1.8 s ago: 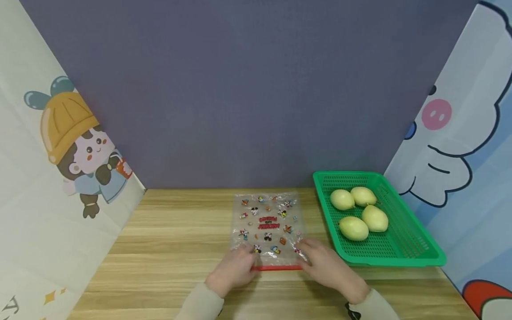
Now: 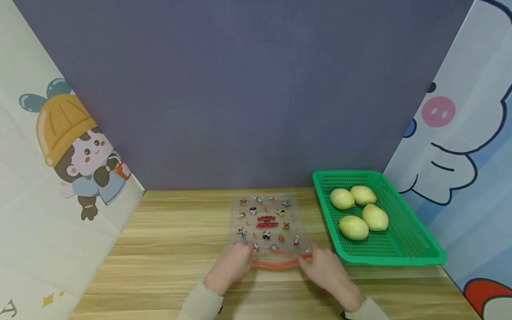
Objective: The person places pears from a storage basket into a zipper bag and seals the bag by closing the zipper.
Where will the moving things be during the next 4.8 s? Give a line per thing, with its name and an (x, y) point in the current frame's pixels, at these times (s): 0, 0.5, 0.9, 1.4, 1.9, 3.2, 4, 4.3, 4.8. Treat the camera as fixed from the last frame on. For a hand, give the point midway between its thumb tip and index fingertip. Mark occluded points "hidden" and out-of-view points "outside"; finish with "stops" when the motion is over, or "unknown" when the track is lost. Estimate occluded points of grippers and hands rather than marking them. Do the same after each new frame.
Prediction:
left hand: (253, 255) (255, 255) (259, 253) (259, 250) (273, 250) (265, 230) (259, 228) (256, 225) (261, 228)

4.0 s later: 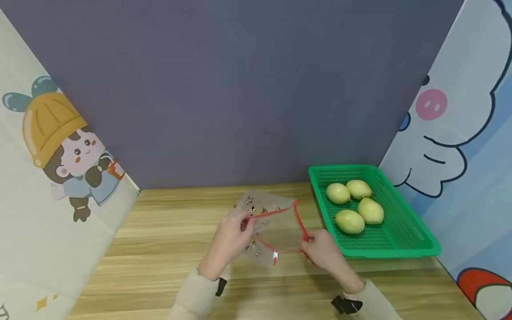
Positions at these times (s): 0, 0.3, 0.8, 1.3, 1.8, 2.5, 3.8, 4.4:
right hand: (303, 248) (307, 249) (298, 242) (301, 237) (303, 239) (323, 225) (340, 204) (347, 193)

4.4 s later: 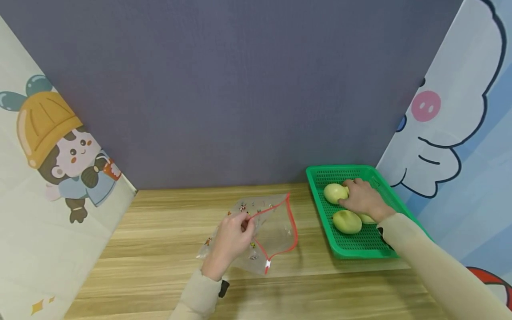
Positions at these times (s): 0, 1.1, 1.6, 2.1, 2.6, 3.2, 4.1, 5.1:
yellow pear: (368, 216) (368, 216) (368, 216) (368, 212) (367, 209) (361, 196) (350, 189) (339, 196)
right hand: (344, 193) (359, 192) (364, 202) (364, 205) (362, 204) (356, 188) (346, 181) (333, 189)

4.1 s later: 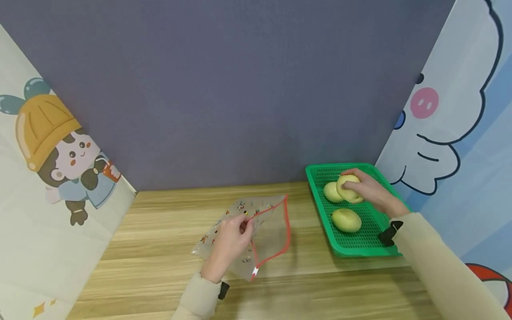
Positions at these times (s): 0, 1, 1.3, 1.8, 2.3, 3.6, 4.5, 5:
yellow pear: (350, 188) (338, 195) (333, 200) (314, 215) (296, 227) (281, 240) (270, 248) (270, 248)
right hand: (345, 179) (333, 187) (328, 193) (309, 210) (289, 224) (274, 241) (288, 236) (295, 231)

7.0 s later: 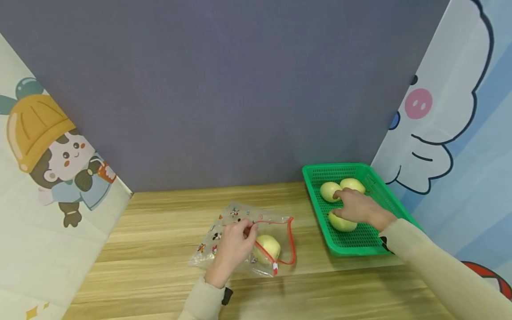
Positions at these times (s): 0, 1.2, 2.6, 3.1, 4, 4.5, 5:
yellow pear: (342, 221) (341, 220) (337, 201) (332, 201) (328, 216) (305, 236) (293, 245)
right hand: (336, 207) (337, 218) (332, 196) (326, 196) (322, 211) (300, 235) (287, 244)

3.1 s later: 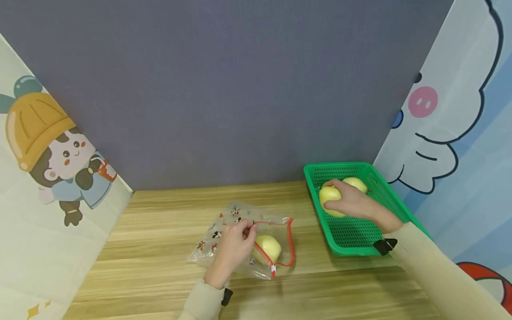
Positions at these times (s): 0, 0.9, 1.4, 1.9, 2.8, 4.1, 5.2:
clear cartoon-print zipper bag: (251, 244) (253, 243) (252, 243) (252, 245) (248, 243) (240, 241) (239, 241)
yellow pear: (334, 201) (329, 218) (305, 237) (293, 246) (279, 244) (275, 253) (278, 255)
right hand: (328, 196) (324, 211) (301, 236) (288, 244) (274, 243) (273, 254) (292, 261)

